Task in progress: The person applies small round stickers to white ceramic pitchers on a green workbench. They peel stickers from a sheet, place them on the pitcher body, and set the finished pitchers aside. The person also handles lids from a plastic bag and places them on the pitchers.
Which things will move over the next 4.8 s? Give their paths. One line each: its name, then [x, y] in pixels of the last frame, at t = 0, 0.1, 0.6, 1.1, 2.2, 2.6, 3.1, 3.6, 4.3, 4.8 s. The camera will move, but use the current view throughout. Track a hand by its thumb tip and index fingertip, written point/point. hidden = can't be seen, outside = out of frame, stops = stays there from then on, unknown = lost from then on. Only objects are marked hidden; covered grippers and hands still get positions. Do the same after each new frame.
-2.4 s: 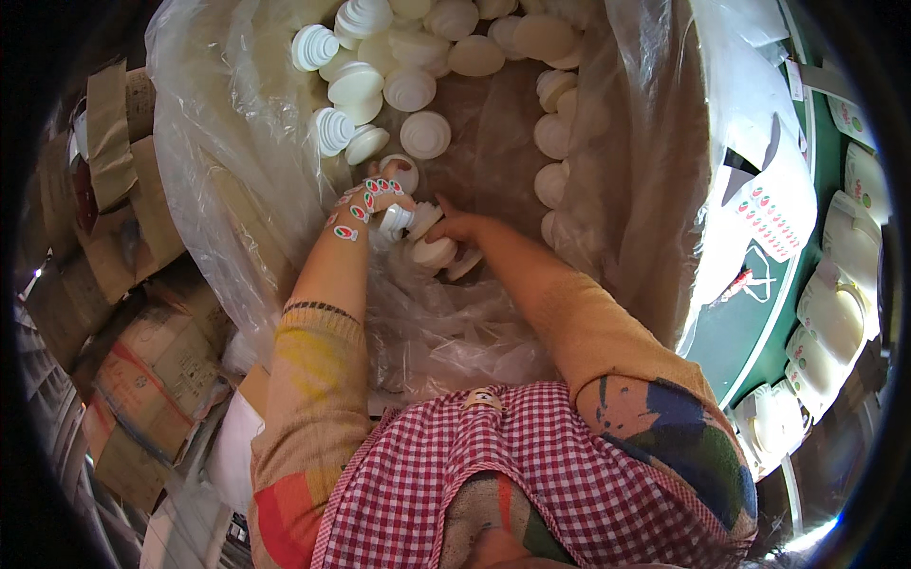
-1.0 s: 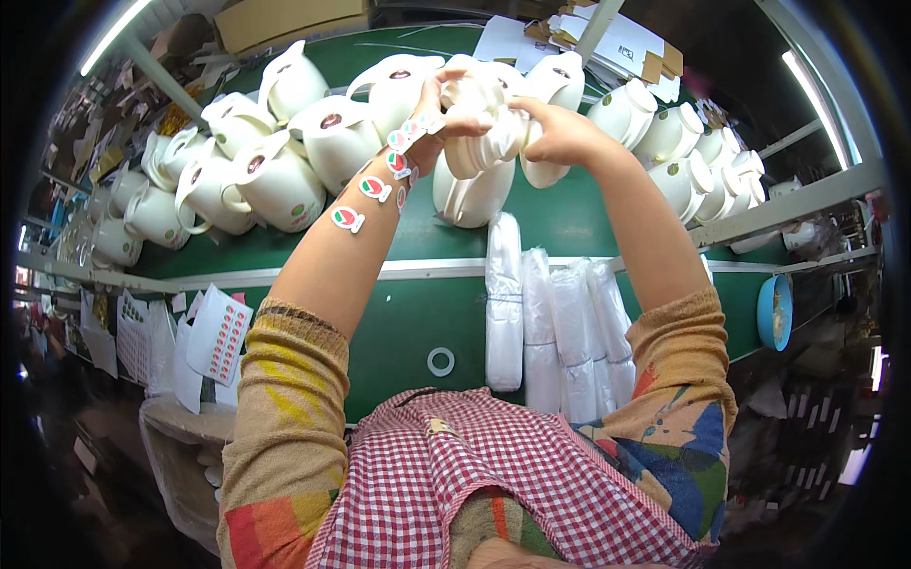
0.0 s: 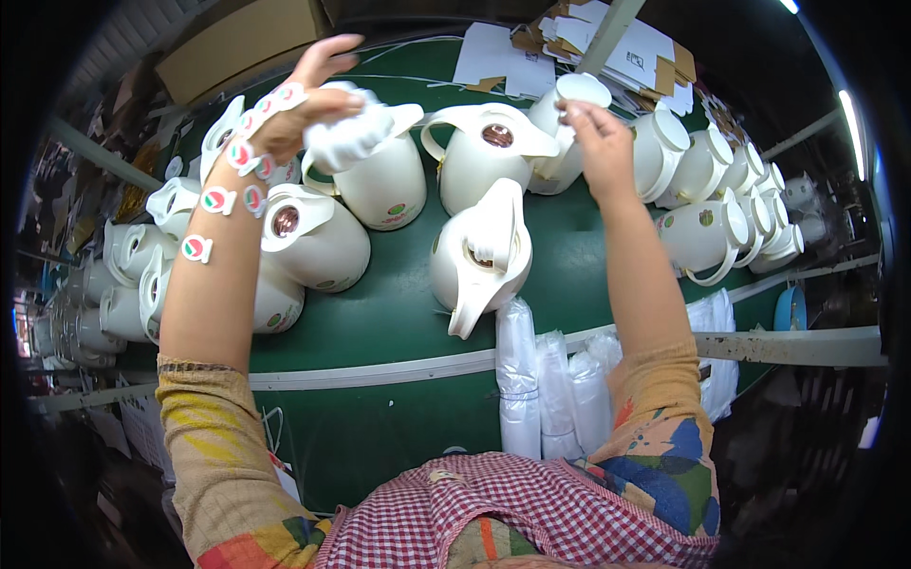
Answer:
bunch of white lids: [346, 131] [412, 104] hidden hidden hidden hidden hidden hidden hidden hidden
white pitcher: [561, 135] [561, 135] [565, 142] [620, 286] [447, 462] [445, 459] [442, 458] [449, 454] [453, 447] [446, 445]
left hand: [357, 104]/[353, 41] [461, 123]/[472, 45] [498, 114]/[490, 80] [536, 425]/[549, 380] [422, 497]/[425, 496] [426, 491]/[427, 494] [426, 480]/[426, 484] [432, 478]/[433, 482] [461, 462]/[464, 456] [497, 478]/[496, 464]
right hand: [569, 109]/[561, 107] [585, 133]/[578, 129] [577, 143]/[572, 142] [624, 357]/[632, 339] [489, 491]/[479, 446] [490, 485]/[482, 440] [488, 474]/[475, 431] [497, 465]/[495, 403] [499, 430]/[500, 396] [459, 514]/[456, 507]

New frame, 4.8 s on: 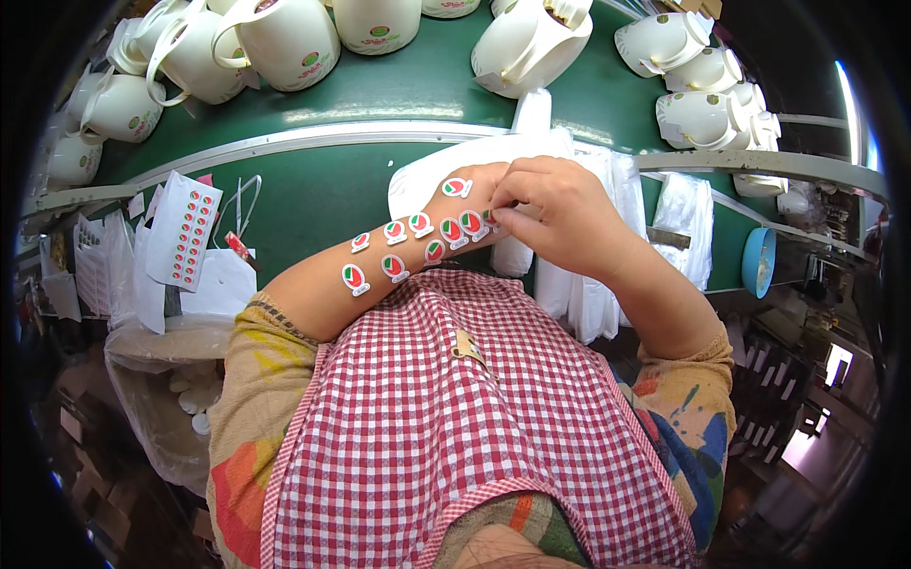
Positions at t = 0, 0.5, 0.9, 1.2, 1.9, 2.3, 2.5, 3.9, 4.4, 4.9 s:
white pitcher: [470, 178] [419, 192] [424, 190] [422, 189] [494, 161] [656, 104] [662, 84] [651, 84] stops
white pitcher: [530, 46] [530, 46] [530, 46] [530, 46] [530, 46] [530, 46] [543, 43] [443, 142] stops
left hand: [526, 215]/[526, 199] [404, 113]/[415, 116] [428, 110]/[434, 112] [429, 113]/[433, 113] [530, 214]/[538, 205] [533, 54]/[525, 50] [547, 56]/[542, 58] [469, 166]/[478, 171] [482, 160]/[488, 167] [466, 153]/[470, 164]
right hand: [504, 213]/[502, 203] [457, 255]/[452, 255] [448, 223]/[450, 225] [445, 218]/[450, 221] [549, 192]/[534, 193] [686, 126]/[676, 122] [667, 87]/[660, 89] [496, 147]/[465, 88] [484, 123]/[481, 63] [507, 136]/[492, 57]

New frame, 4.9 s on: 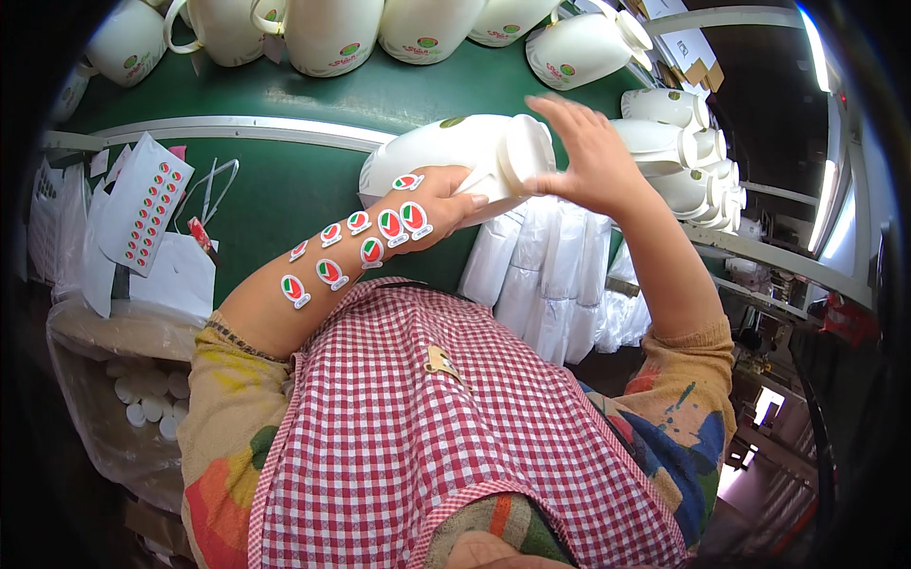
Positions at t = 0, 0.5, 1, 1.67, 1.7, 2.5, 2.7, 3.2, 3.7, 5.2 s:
white pitcher: [453, 168] [449, 169] [441, 169] [461, 167] [462, 167] [428, 187] [423, 187] [421, 186] [426, 187] [646, 89]
white pitcher: [581, 50] [581, 50] [581, 50] [581, 50] [581, 50] [581, 50] [581, 50] hidden hidden [604, 69]
left hand: [480, 194]/[476, 203] [477, 199]/[477, 205] [472, 194]/[470, 191] [524, 230]/[534, 211] [525, 232]/[535, 212] [445, 104]/[457, 112] [446, 103]/[455, 111] [447, 100]/[456, 107] [451, 108]/[458, 111] [599, 51]/[589, 37]
right hand: [520, 186]/[528, 105] [517, 186]/[520, 114] [498, 176]/[492, 125] [482, 252]/[483, 237] [484, 252]/[486, 239] [450, 265]/[448, 264] [456, 239]/[455, 240] [445, 227]/[443, 227] [453, 268]/[476, 260] [662, 93]/[659, 89]

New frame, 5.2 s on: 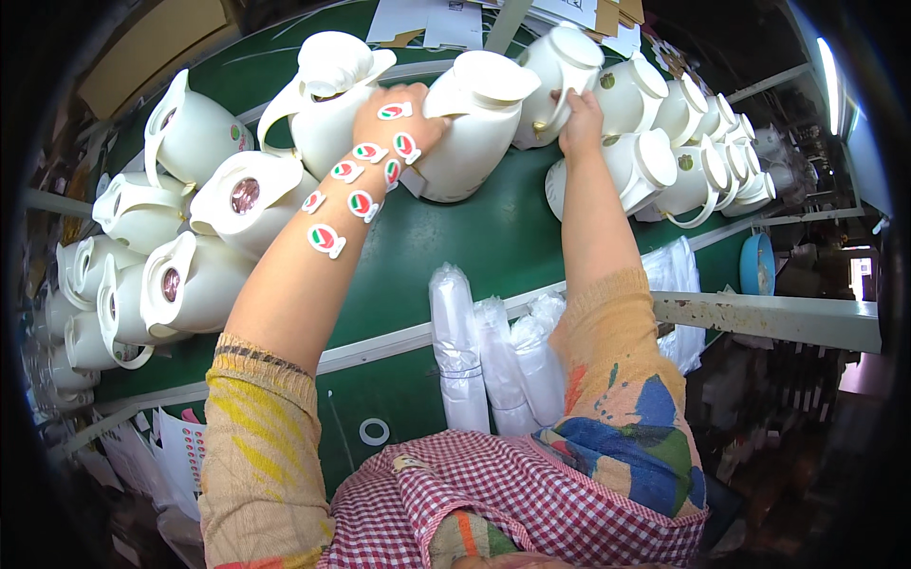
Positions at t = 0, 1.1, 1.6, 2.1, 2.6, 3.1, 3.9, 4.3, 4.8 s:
white pitcher: [467, 131] [343, 471] [338, 471] [351, 451] [359, 449] [359, 434] [361, 423] [361, 397] [363, 384]
left hand: [441, 118]/[422, 106] [371, 470]/[362, 444] [364, 480]/[360, 451] [368, 469]/[361, 440] [369, 479]/[365, 449] [389, 475]/[372, 445] [428, 457]/[422, 432] [306, 377]/[320, 369] [298, 350]/[313, 350]
right hand: [570, 86]/[565, 81] [401, 450]/[343, 412] [415, 471]/[349, 447] [412, 456]/[364, 398] [411, 456]/[367, 403] [383, 437]/[362, 395] [351, 506]/[346, 499] [399, 454]/[399, 450] [382, 448]/[383, 448]

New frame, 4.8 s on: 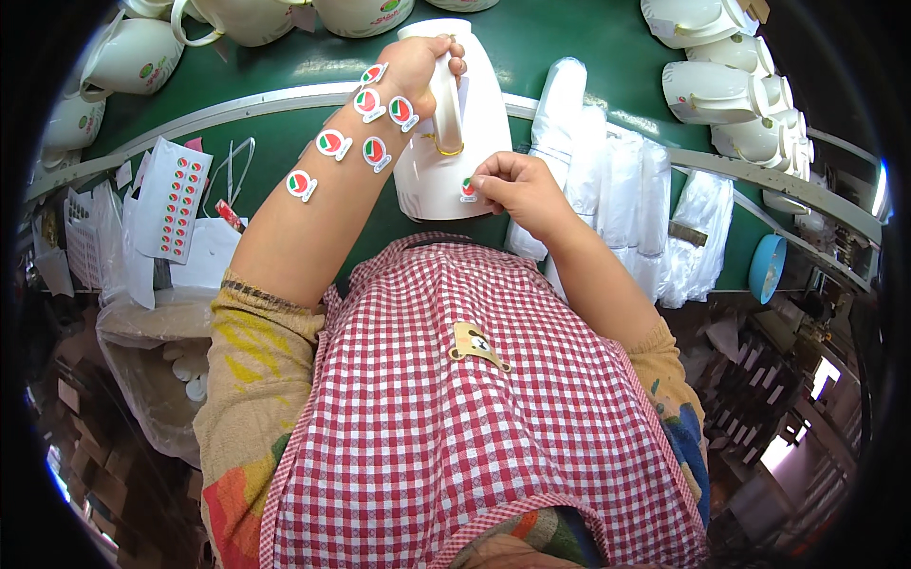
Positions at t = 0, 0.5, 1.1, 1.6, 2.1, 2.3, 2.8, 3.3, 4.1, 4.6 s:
white pitcher: [453, 128] [452, 127] [456, 125] [616, 28] [657, 43] [674, 63] stops
white pitcher: outside outside outside outside outside outside outside hidden [479, 160] [485, 167]
left hand: [443, 33]/[459, 42] [446, 36]/[459, 40] [457, 38]/[470, 44] [640, 119]/[648, 103] [673, 87]/[680, 76] outside outside [771, 30]/outside [523, 169]/[498, 141] [503, 189]/[497, 169]
right hand: [473, 180]/[471, 183] [461, 174]/[464, 175] [463, 185]/[502, 180] [612, 169]/[611, 167] [674, 0]/outside outside outside unknown

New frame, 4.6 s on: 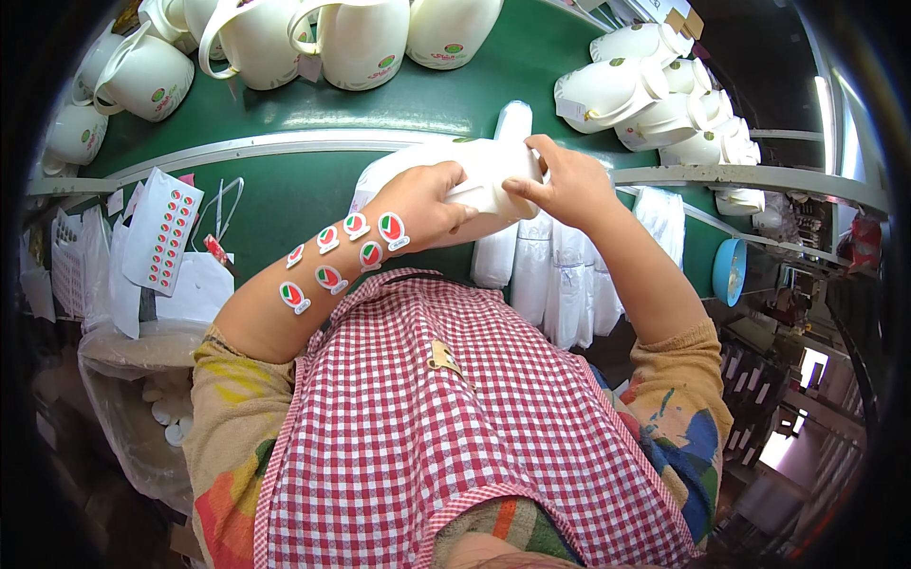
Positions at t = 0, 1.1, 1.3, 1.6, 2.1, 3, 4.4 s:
white pitcher: [447, 192] [437, 182] [440, 175] [433, 161] [447, 158] [431, 182] [578, 22]
left hand: [463, 210]/[457, 195] [459, 195]/[442, 174] [473, 183]/[452, 167] [493, 196]/[494, 159] [466, 159]/[473, 167] [462, 131]/[464, 138] [414, 187]/[415, 170]
right hand: [508, 194]/[522, 131] [471, 161]/[479, 113] [472, 142]/[482, 103] [433, 221]/[429, 199] [485, 153]/[486, 153] [451, 216]/[453, 221] [590, 14]/[594, 14]

